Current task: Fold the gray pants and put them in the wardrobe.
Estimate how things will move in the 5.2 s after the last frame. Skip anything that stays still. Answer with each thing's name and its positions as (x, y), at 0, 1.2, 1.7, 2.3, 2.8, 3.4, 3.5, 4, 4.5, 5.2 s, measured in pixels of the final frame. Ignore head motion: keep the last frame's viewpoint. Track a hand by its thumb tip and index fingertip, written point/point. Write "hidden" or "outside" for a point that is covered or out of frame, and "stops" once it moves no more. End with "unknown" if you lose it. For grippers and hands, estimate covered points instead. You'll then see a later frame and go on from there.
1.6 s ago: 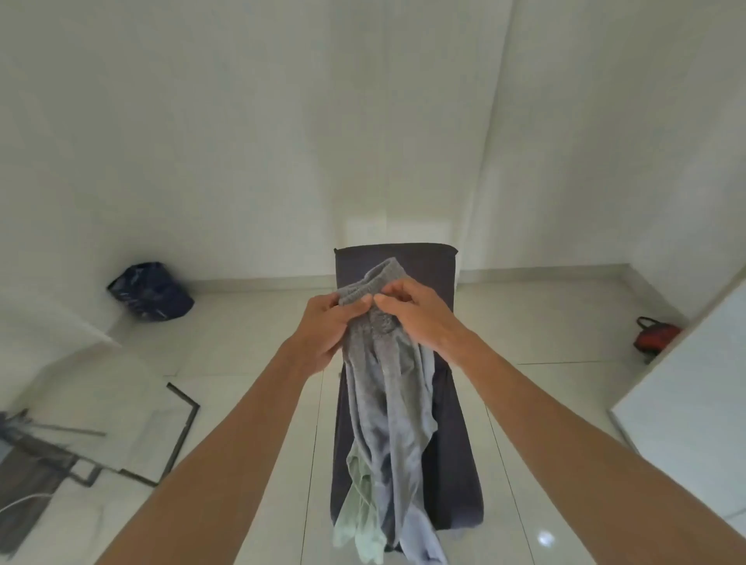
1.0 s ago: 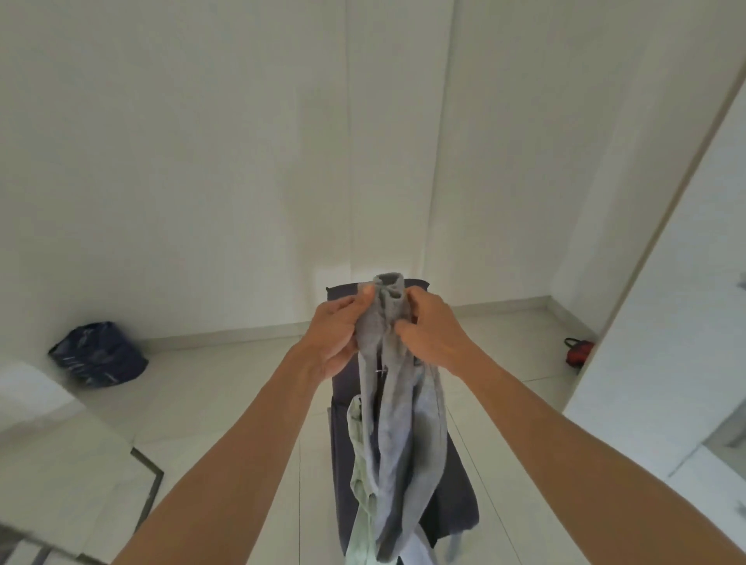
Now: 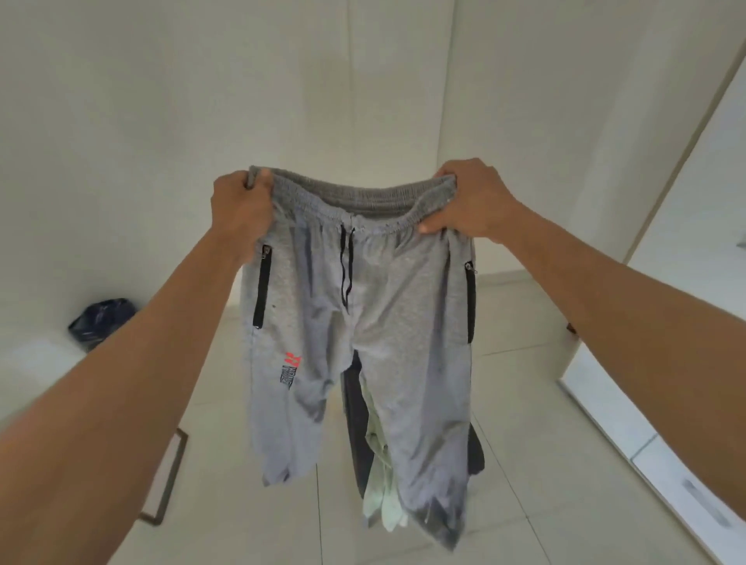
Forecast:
gray sweatpants: (361, 315) (469, 358) (495, 361) (466, 404) (461, 497) (440, 432) (432, 418) (418, 428) (421, 430) (423, 443)
left hand: (262, 169)/(266, 190) (477, 213)/(453, 211) (435, 219)/(430, 225) (408, 306)/(393, 338) (391, 420)/(400, 430) (398, 404)/(403, 396) (393, 389)/(398, 384) (386, 390)/(370, 389) (395, 447)/(387, 454) (401, 493)/(402, 511)
right hand: (416, 232)/(432, 200) (488, 208)/(482, 179) (484, 233)/(475, 224) (500, 323)/(492, 318) (492, 431)/(484, 420) (460, 400)/(450, 389) (451, 386)/(441, 376) (426, 388)/(432, 377) (458, 438)/(469, 428) (454, 497)/(458, 490)

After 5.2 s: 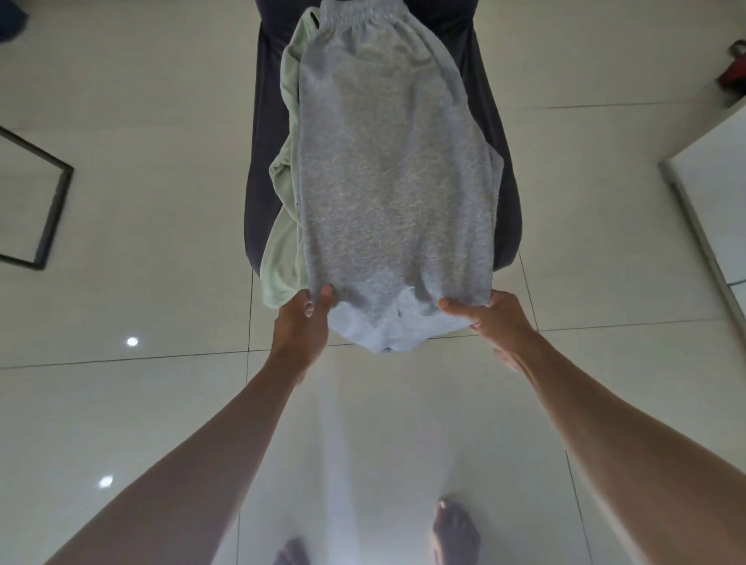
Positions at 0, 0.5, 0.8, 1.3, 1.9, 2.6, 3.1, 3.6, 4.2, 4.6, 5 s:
gray sweatpants: (396, 198) (397, 244) (394, 284) (399, 351) outside hidden outside (392, 98) (391, 134) (394, 145) (395, 165)
left hand: (328, 284)/(327, 313) (350, 373)/(339, 373) (356, 476)/(343, 461) outside outside unknown
right hand: (436, 306)/(450, 295) (432, 430)/(434, 399) (426, 521)/(429, 468) outside outside unknown

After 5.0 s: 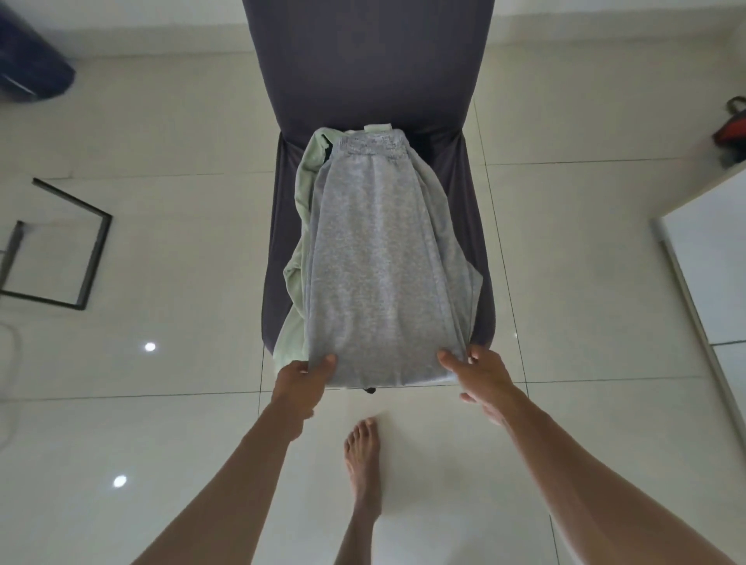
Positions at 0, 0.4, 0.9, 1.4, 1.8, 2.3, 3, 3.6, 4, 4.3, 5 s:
gray sweatpants: (386, 274) (387, 287) (406, 277) (389, 209) (384, 218) (387, 211) (387, 214) (389, 195) (386, 195) (383, 205) outside
left hand: (335, 355)/(319, 369) (334, 375)/(321, 378) (326, 334)/(310, 322) (319, 143)/(318, 152) (320, 144)/(308, 174) (314, 163)/(309, 196) (335, 228)/(299, 229) (320, 204)/(316, 238) (334, 189)/(331, 212) (340, 172)/(331, 207) (643, 176)/(603, 168)
right hand: (439, 354)/(453, 357) (448, 384)/(459, 375) (486, 380)/(484, 319) (445, 141)/(450, 153) (432, 164)/(440, 189) (455, 169)/(467, 182) (436, 233)/(472, 215) (461, 230)/(464, 226) (462, 162)/(446, 201) (423, 184)/(435, 209) outside

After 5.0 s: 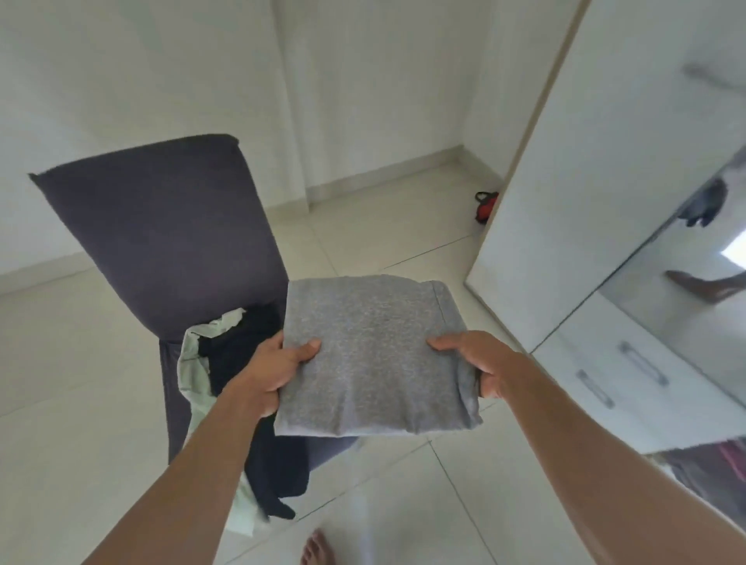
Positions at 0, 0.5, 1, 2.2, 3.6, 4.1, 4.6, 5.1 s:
gray sweatpants: (375, 356) outside outside outside outside outside outside outside
left hand: (321, 344)/(317, 337) outside/(745, 375) outside outside outside outside outside outside
right hand: (422, 343)/(429, 350) outside outside outside outside outside outside outside

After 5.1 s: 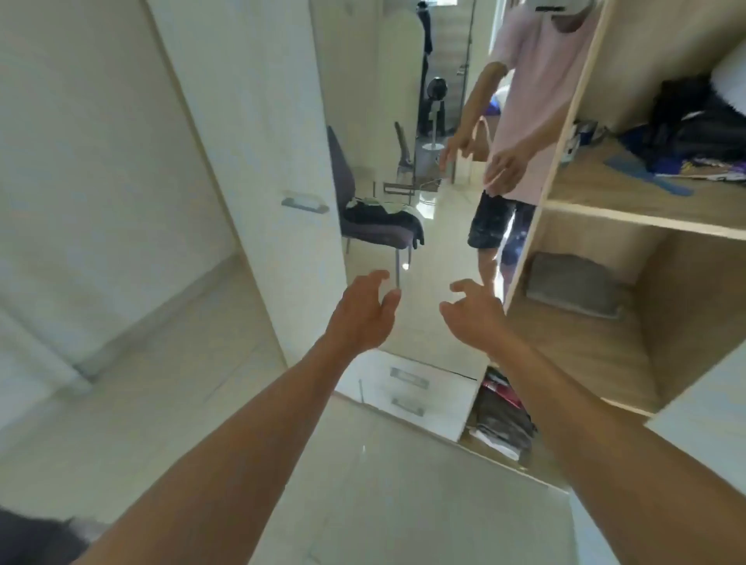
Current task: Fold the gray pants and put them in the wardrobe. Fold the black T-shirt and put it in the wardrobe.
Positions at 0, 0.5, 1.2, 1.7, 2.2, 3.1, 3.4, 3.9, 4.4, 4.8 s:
left hand: (396, 289)/(385, 273) outside outside outside outside outside unknown
right hand: (440, 307)/(446, 289) (80, 528)/(82, 511) outside outside outside outside outside unknown

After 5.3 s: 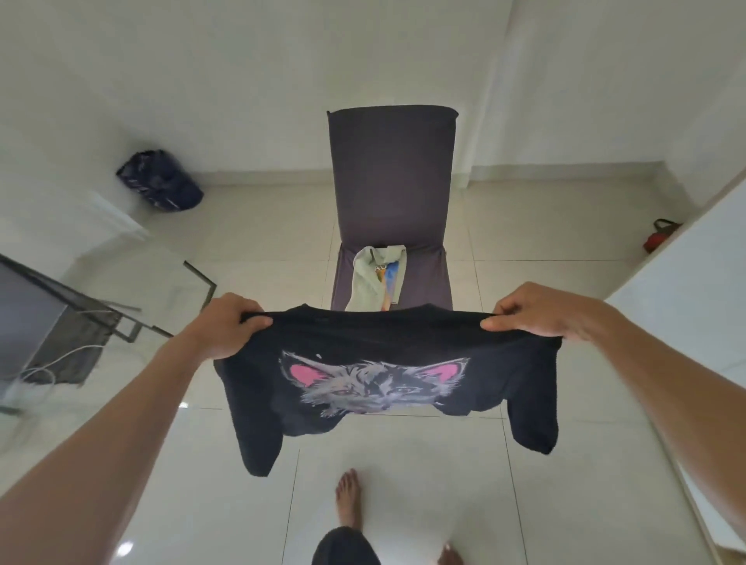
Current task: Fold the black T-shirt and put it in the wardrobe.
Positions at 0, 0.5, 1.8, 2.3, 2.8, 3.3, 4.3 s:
black T-shirt with cat print: (382, 373) (385, 282) (388, 306) (381, 305) (381, 303) (363, 301) (357, 299)
left hand: (266, 320)/(261, 333) (327, 215)/(323, 223) (362, 311)/(367, 294) (326, 325)/(337, 320) (314, 327)/(321, 325) (319, 329)/(323, 325) (319, 282)/(329, 282)
right hand: (480, 324)/(502, 338) (458, 211)/(458, 217) (364, 337)/(382, 319) (326, 345)/(339, 343) (318, 349)/(318, 349) (311, 343)/(318, 344) (325, 354)/(328, 352)

